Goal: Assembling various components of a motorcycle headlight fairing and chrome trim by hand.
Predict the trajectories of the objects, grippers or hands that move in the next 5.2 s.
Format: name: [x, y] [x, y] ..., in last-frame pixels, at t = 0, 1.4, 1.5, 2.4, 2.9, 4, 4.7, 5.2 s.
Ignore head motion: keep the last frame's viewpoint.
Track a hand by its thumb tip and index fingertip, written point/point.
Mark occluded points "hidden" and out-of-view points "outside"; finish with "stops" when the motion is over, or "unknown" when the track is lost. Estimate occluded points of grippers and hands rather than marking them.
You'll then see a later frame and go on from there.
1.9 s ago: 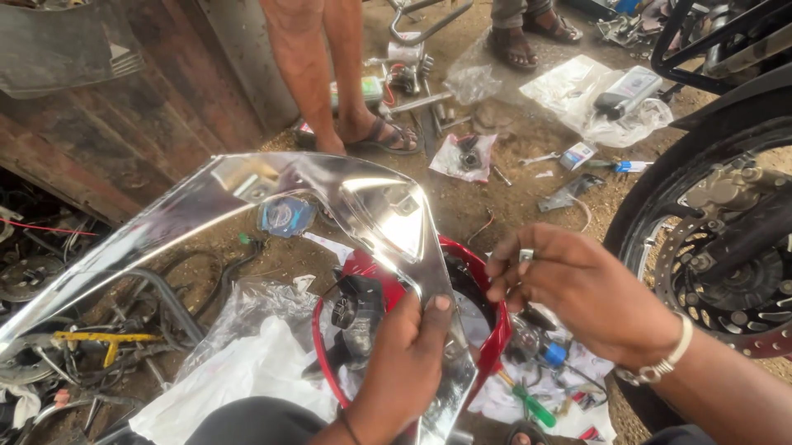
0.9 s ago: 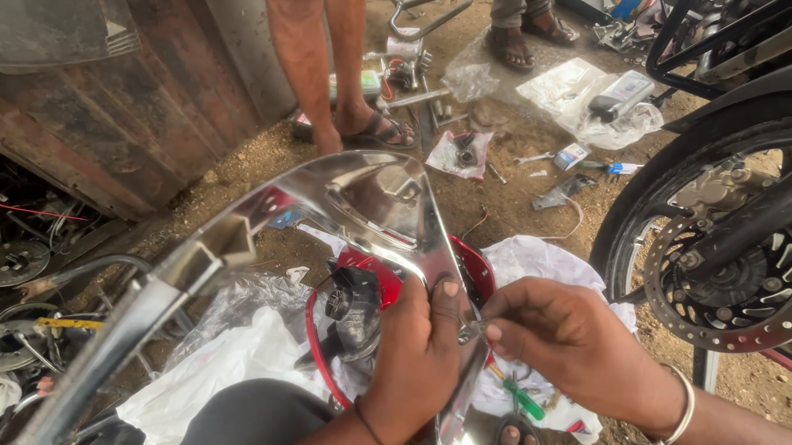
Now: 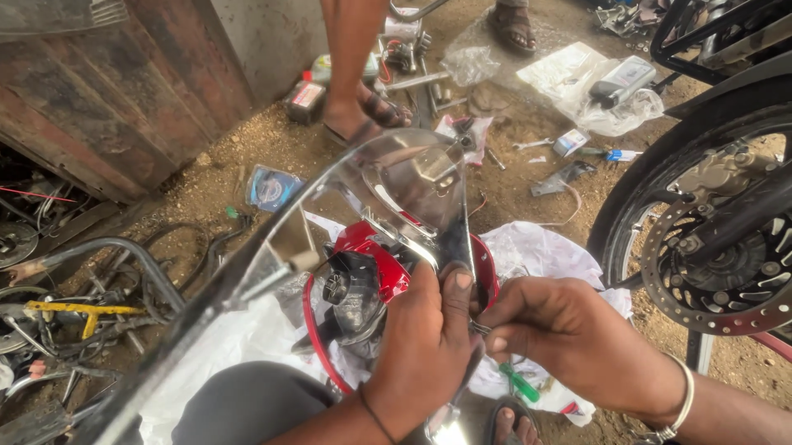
chrome trim panel: [402, 198] [365, 160] [358, 160] [371, 155] [352, 151] [499, 158] [476, 152] [373, 174]
small metal clip: [480, 328] [486, 301] [485, 299] [488, 303] [487, 283] [506, 340] hidden hidden
left hand: [469, 276]/[457, 292] [456, 243]/[457, 280] [454, 243]/[453, 282] [460, 242]/[461, 285] [460, 232]/[468, 270] [519, 281]/[497, 297] [511, 269]/[505, 285] unknown
right hand: [495, 341]/[488, 337] [484, 335]/[502, 289] [486, 333]/[502, 285] [492, 329]/[501, 286] [492, 318]/[508, 285] [520, 342]/[474, 310] [513, 339]/[495, 306] [545, 387]/[542, 388]

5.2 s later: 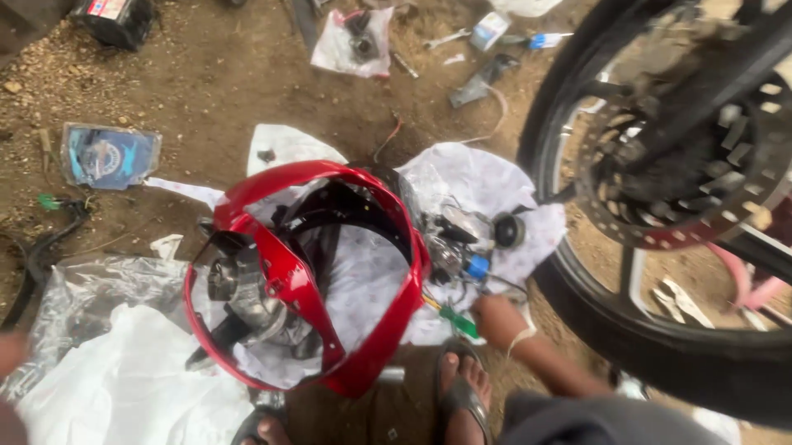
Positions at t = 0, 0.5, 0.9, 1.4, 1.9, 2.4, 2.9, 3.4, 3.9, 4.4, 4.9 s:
chrome trim panel: [75, 159] outside [132, 138] [172, 171] [183, 310] [262, 271] [317, 287] [316, 296] [350, 291] [338, 320] [336, 213]
small metal clip: hidden hidden hidden [312, 199] [297, 269] [340, 283] [378, 310] [384, 333] [418, 351] [411, 389] [397, 239]
right hand: [480, 317]/[477, 318] [488, 317]/[489, 303] [479, 225]/[442, 201] [357, 228]/[327, 184] [348, 271]/[322, 247] [378, 288]/[384, 278] [396, 323]/[368, 306] [398, 358]/[349, 314] [452, 349]/[379, 315] [425, 435]/[345, 323] [437, 208]/[377, 217]

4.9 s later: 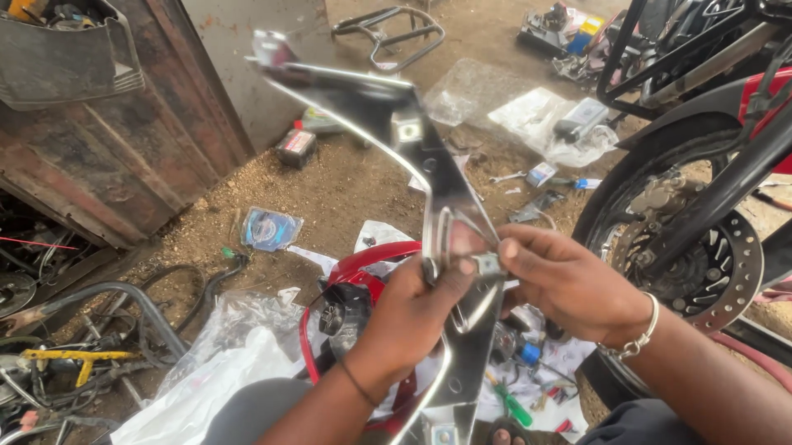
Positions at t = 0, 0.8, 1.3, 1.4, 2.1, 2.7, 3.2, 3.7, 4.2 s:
chrome trim panel: [460, 247] [616, 236] [481, 260] [451, 264] [365, 315] [367, 296] [377, 311] [476, 282] [513, 343]
red headlight fairing: [371, 284] [371, 284] [371, 284] [371, 284] [361, 337] [379, 341] [389, 330] [389, 303] [369, 365]
small metal clip: [488, 263] [625, 241] hidden hidden hidden hidden hidden hidden hidden
left hand: [466, 266]/[468, 294] [393, 282]/[385, 291] [329, 246]/[356, 279] [352, 266]/[366, 292] [324, 292]/[316, 306] [302, 350]/[295, 341] [329, 358]/[314, 363] [352, 284]/[343, 304] outside/[176, 237]
right hand: [509, 247]/[478, 254] [644, 188]/[639, 167] [464, 313]/[454, 317] [442, 344]/[430, 345] [391, 364]/[357, 374] [369, 363]/[357, 331] [365, 350]/[380, 282] [451, 255]/[456, 263] [534, 420]/[510, 351]

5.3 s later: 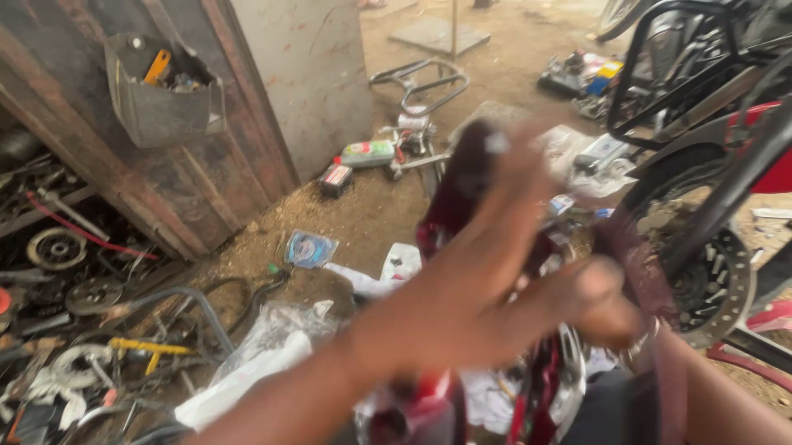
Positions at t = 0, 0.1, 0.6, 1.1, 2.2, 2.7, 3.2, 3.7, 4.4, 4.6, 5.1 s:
chrome trim panel: [569, 371] [574, 352] [579, 346] [536, 351] [531, 348] [485, 310] [489, 311] [467, 299] [502, 323] [505, 342] [490, 303]
red headlight fairing: [520, 334] [536, 327] [576, 284] [518, 302] [472, 294] [437, 296] [430, 298] [432, 305] [455, 324] [450, 351] [442, 322]
left hand: [617, 259]/[528, 111] [646, 274]/[680, 163] [635, 192]/[683, 63] [558, 230]/[550, 137] [420, 138]/[397, 130] [328, 146]/[306, 135] [323, 158]/[303, 152] [312, 161]/[297, 157] [247, 233]/[242, 229] [199, 291]/[209, 289] [221, 248]/[223, 242]
right hand: [518, 301]/[507, 280] [562, 260]/[548, 226] [567, 261]/[538, 245] [557, 245]/[557, 193] [484, 310]/[466, 261] [508, 316]/[492, 299] [495, 347]/[489, 297] [476, 315]/[486, 289] [533, 298]/[490, 297] [580, 381]/[536, 353] outside/[566, 404]

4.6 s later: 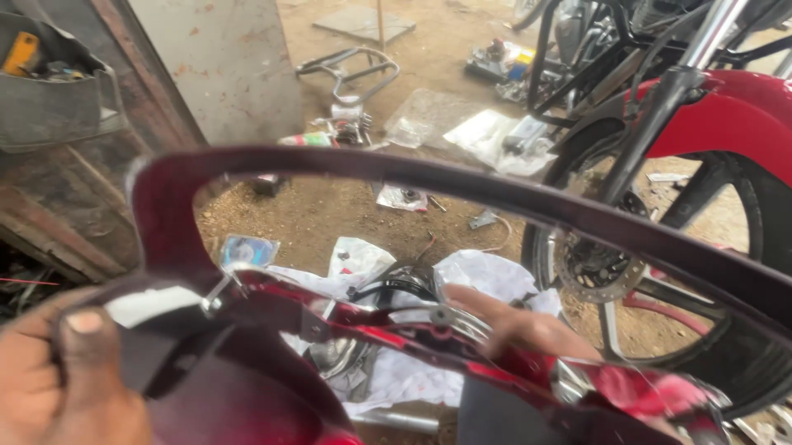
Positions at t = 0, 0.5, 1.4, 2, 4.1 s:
chrome trim panel: [452, 321] [436, 284] [446, 305] [442, 294] [461, 350]
red headlight fairing: [396, 340] [389, 308] [377, 312] [357, 313] [374, 364]
left hand: [93, 314]/[109, 309] [121, 259]/[125, 252] [216, 218]/[225, 211] [190, 227]/[195, 218] [303, 263]/[300, 256]
right hand: [522, 349]/[482, 327] [529, 417]/[513, 370] [511, 419]/[502, 377] [512, 428]/[487, 383] outside

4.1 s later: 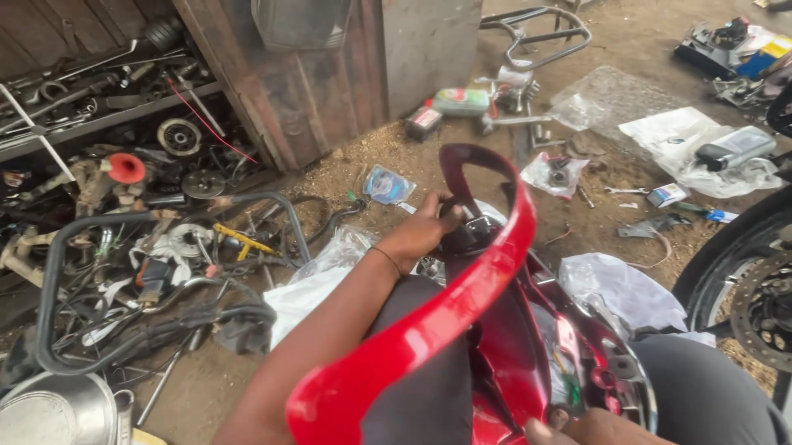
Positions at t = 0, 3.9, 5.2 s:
chrome trim panel: [606, 352] [577, 434] [566, 439]
red headlight fairing: [501, 328] [469, 341] [455, 369]
right hand: [552, 435]/[563, 443] outside/[549, 390] outside/[546, 381]

